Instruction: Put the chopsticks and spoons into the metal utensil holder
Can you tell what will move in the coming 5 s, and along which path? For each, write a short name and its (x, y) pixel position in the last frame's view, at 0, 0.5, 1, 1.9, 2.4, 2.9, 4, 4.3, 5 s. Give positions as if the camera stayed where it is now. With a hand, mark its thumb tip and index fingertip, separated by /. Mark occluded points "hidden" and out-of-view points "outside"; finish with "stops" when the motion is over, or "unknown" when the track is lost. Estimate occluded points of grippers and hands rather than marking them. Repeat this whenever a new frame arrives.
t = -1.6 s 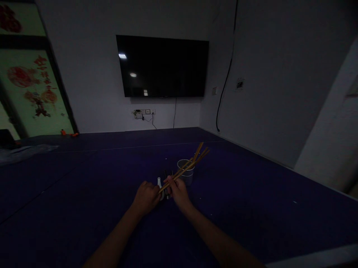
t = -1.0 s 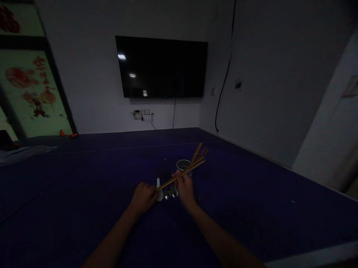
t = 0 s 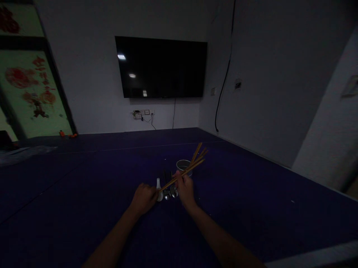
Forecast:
bunch of wooden chopsticks: (181, 175) (183, 174) (202, 168) (196, 158) (202, 160) stops
metal utensil holder: (184, 169) (184, 169) (184, 169) (184, 169) (185, 177) (187, 175) stops
left hand: (157, 192)/(154, 197) (158, 192)/(155, 197) (159, 191)/(154, 197) (160, 192)/(156, 198) (160, 192)/(156, 198) (160, 192)/(156, 197) (164, 195)/(162, 187) (165, 198)/(163, 187) (162, 197)/(162, 185)
right hand: (178, 172)/(173, 178) (179, 171)/(174, 177) (192, 164)/(189, 166) (188, 164)/(190, 165) (190, 164)/(198, 160) (179, 176)/(189, 167) (180, 175)/(192, 165) (180, 173)/(202, 162) (174, 186)/(165, 184)

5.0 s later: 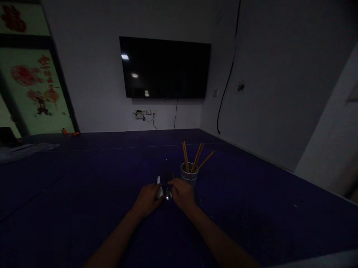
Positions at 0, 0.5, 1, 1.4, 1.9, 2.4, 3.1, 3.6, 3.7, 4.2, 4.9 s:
white ceramic spoon: (159, 188) (169, 186) (165, 182) (165, 180) (181, 167) (189, 165) (191, 169) stops
left hand: (162, 197)/(163, 185) (167, 202)/(172, 186) (158, 194)/(165, 180) (156, 185)/(160, 179) (159, 188)/(159, 188) (160, 191)/(158, 195) stops
right hand: (175, 187)/(165, 184) (176, 182)/(170, 168) (174, 178)/(169, 175) (170, 182)/(168, 182) (191, 173)/(187, 171) (197, 167)/(194, 165) (193, 167)/(190, 166) (190, 169)/(188, 169) (190, 170)/(188, 167) (183, 173)/(182, 171) (165, 197)/(170, 196)

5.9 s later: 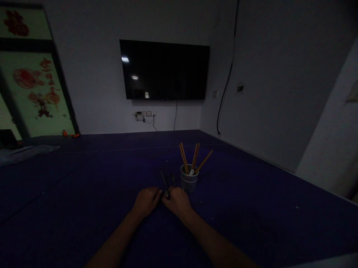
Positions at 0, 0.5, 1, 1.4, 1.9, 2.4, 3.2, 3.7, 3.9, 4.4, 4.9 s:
metal spoon: (166, 186) (155, 180) (158, 186) (159, 187) (161, 193) (200, 172) (200, 169) stops
left hand: (161, 192)/(160, 197) (159, 188)/(160, 187) (159, 192)/(160, 192) (159, 192)/(160, 192) (159, 195)/(162, 192) (158, 191)/(160, 179) (159, 191)/(161, 181) (160, 192)/(162, 184) (159, 192)/(162, 185) (160, 193)/(162, 188) (160, 193)/(162, 190)
right hand: (166, 195)/(168, 197) (162, 197)/(160, 192) (163, 196)/(157, 188) (164, 195)/(157, 189) (161, 194)/(156, 189) (201, 175)/(195, 174) (197, 170)/(197, 170) (205, 168)/(211, 165) (193, 172)/(195, 168) (170, 192)/(176, 192) unknown

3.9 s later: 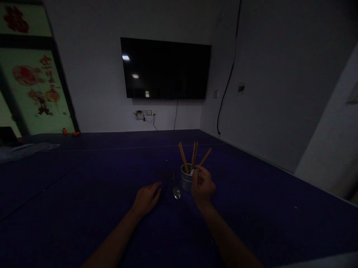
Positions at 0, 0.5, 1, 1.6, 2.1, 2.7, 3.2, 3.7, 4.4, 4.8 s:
metal spoon: (176, 188) (176, 188) (171, 183) (166, 176) (158, 182) (162, 187) (160, 187) (160, 184) (161, 188) (160, 180)
left hand: (159, 191)/(162, 183) (160, 192)/(162, 187) (160, 192)/(162, 189) (161, 191)/(162, 191) (161, 190)/(162, 183) (157, 190)/(161, 184) (157, 190)/(160, 187) (158, 192)/(161, 188) (158, 191)/(160, 189) (157, 189)/(160, 181)
right hand: (193, 171)/(195, 167) (170, 191)/(176, 191) unknown

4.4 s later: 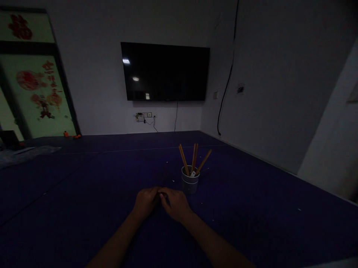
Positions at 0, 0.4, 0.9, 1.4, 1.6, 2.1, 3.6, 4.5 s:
metal spoon: (160, 191) (159, 183) (167, 179) (168, 182) (168, 182) (167, 185) (194, 173) hidden
left hand: (158, 194)/(161, 192) (157, 192)/(160, 184) (158, 192)/(160, 187) (160, 192)/(157, 198) (160, 192)/(157, 198) (161, 196)/(158, 201) stops
right hand: (161, 196)/(156, 193) (162, 193)/(157, 185) (168, 191)/(160, 184) (166, 189)/(162, 188) (166, 188)/(164, 190) (165, 189)/(164, 192) (197, 172)/(194, 175) (191, 171)/(194, 169)

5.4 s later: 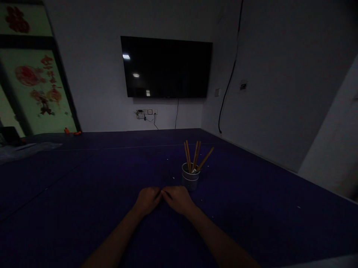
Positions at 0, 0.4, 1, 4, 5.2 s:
metal utensil holder: (190, 177) (190, 177) (190, 177) hidden (208, 174)
right hand: (163, 193)/(164, 196) (163, 192)/(164, 196) (167, 185)/(167, 188) unknown

